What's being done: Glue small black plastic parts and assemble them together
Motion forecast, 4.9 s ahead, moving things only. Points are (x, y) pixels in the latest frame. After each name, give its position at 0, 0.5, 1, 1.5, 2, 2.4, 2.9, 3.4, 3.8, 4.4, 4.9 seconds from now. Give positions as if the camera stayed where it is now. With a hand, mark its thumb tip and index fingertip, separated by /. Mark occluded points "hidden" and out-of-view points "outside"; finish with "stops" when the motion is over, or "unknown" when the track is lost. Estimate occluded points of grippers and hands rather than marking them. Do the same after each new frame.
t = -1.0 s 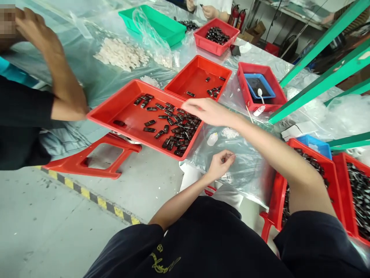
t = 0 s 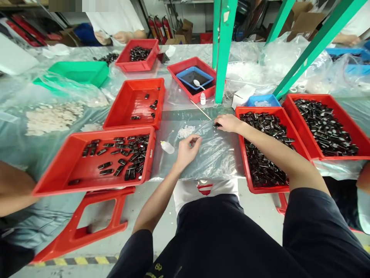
clear glue bottle with yellow nozzle: (168, 147) (168, 147) (166, 140) (191, 116) (188, 119) (188, 119) (189, 119) (188, 120) (191, 125) (192, 129) (191, 129)
small black plastic parts: (217, 124) (218, 128) (218, 133) (220, 133) (220, 133) (219, 128) (219, 127) (219, 124) (220, 128) (224, 128) (222, 130)
left hand: (201, 139)/(201, 142) (181, 152)/(180, 149) (174, 138)/(167, 133) (193, 115)/(195, 110) (190, 119)/(191, 114) (189, 119)/(191, 115) (190, 118)/(192, 116) (188, 115)/(194, 118) (191, 125)/(191, 122) (198, 128)/(198, 126) (199, 129)/(197, 128)
right hand: (218, 127)/(216, 124) (218, 131)/(217, 128) (218, 131)/(216, 130) (213, 135)/(218, 135) (216, 135)/(218, 134) (213, 130)/(216, 132) (207, 129)/(215, 132) (214, 130)/(212, 126) (214, 130)/(216, 131) (218, 130)/(218, 129) (216, 133)/(216, 131)

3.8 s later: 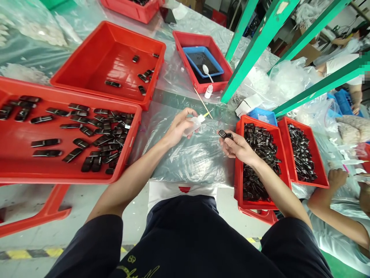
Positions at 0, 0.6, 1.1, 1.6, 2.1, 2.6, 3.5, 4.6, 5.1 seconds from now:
clear glue bottle with yellow nozzle: (195, 123) (197, 129) (196, 129) (196, 128) (196, 129) (197, 128) (196, 131) (190, 125) (195, 130)
small black plastic parts: (225, 135) (230, 136) (227, 138) (223, 141) (223, 142) (223, 141) (223, 141) (223, 142) (220, 146)
left hand: (197, 123)/(196, 119) (207, 132)/(203, 127) (207, 132)/(202, 128) (206, 133)/(202, 128) (207, 136)/(204, 129) (206, 134)/(202, 129) (207, 139)/(203, 130) (198, 127)/(198, 124) (205, 135)/(202, 131)
right hand: (223, 138)/(220, 137) (228, 140)/(224, 136) (226, 143)/(221, 138) (222, 146)/(217, 141) (222, 146)/(216, 142) (222, 146)/(217, 141) (222, 145)/(216, 141) (222, 145)/(216, 144) (218, 149)/(214, 150)

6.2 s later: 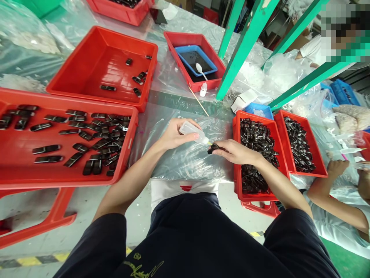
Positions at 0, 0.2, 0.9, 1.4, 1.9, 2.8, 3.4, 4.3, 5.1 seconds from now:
clear glue bottle with yellow nozzle: (192, 132) (192, 132) (193, 134) (195, 135) (195, 135) (181, 110) stops
small black plastic parts: (214, 148) (214, 148) (215, 146) (216, 146) (215, 146) (196, 152) stops
small black plastic parts: hidden hidden hidden hidden hidden hidden hidden (258, 131) (216, 134)
left hand: (202, 136)/(200, 133) (202, 136)/(200, 133) (204, 140)/(201, 134) (205, 142)/(203, 135) (205, 140)/(202, 135) (177, 103)/(188, 112) (178, 107)/(186, 106) (176, 107)/(186, 106) (178, 105)/(185, 106)
right hand: (211, 153)/(214, 156) (211, 153)/(215, 156) (212, 151)/(219, 154) (213, 150)/(219, 153) (213, 150)/(216, 153) (196, 154)/(194, 146) (248, 136)/(252, 130) (252, 131)/(250, 128) (207, 136)/(209, 135)

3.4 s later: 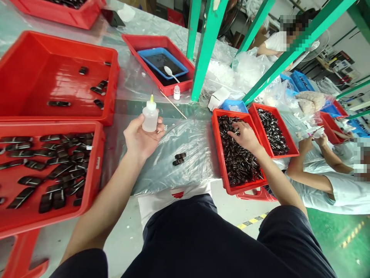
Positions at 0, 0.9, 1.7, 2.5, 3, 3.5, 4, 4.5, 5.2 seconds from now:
small black plastic parts: hidden (235, 125) (197, 135) (192, 130) (197, 140) (193, 139) (199, 143) (200, 131) (198, 133)
right hand: (228, 131)/(231, 125) (230, 126)/(229, 124) (188, 138)/(190, 137) (187, 127)/(195, 128) (193, 147)/(190, 138) (190, 143)/(191, 140) (201, 145)/(199, 142) (202, 132)/(201, 131) (194, 133)/(199, 134)

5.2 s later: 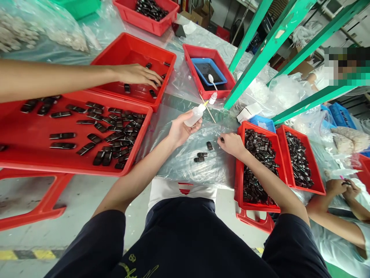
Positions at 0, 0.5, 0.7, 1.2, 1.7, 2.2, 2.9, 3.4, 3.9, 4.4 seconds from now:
clear glue bottle with yellow nozzle: (195, 115) (195, 115) (195, 114) (197, 116) (200, 120) (203, 134) stops
small black plastic parts: (221, 139) (208, 145) (210, 144) (222, 142) (224, 143) (229, 144) (229, 146) (226, 148) stops
left hand: (194, 111)/(200, 114) (195, 111)/(199, 114) (195, 110)/(199, 114) (197, 114)/(201, 116) (201, 119)/(205, 121) (213, 135)/(211, 133) (214, 140)/(211, 137) (214, 144)/(212, 137) stops
right hand: (219, 138)/(222, 140) (205, 146)/(210, 144) (209, 144)/(209, 144) (216, 144)/(218, 145) (218, 147)/(216, 143) (223, 149)/(222, 139) (224, 151)/(221, 142) (223, 153)/(219, 144) stops

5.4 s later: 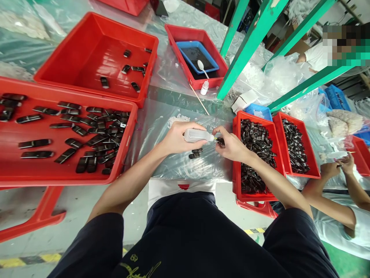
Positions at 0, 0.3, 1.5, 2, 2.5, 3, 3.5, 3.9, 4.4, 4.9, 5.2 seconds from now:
clear glue bottle with yellow nozzle: (197, 135) (197, 135) (195, 134) (198, 136) (197, 136) (197, 136) (197, 137) (197, 137) (197, 137) (196, 133) (191, 128)
left hand: (206, 142)/(206, 134) (205, 142)/(206, 134) (205, 141)/(204, 134) (207, 145)/(206, 138) (208, 143)/(205, 138) (208, 143)/(205, 138) (208, 144)/(205, 138) (208, 144)/(206, 138) (208, 144)/(206, 139) (206, 139)/(204, 134) (200, 132)/(199, 127)
right hand: (217, 147)/(213, 137) (217, 147)/(212, 137) (216, 148)/(214, 138) (215, 157)/(209, 146) (215, 159)/(210, 149) (215, 159)/(209, 149) (214, 156)/(209, 146) (214, 155)/(209, 145) (214, 155)/(208, 145) (214, 158)/(209, 142) (221, 159)/(215, 139)

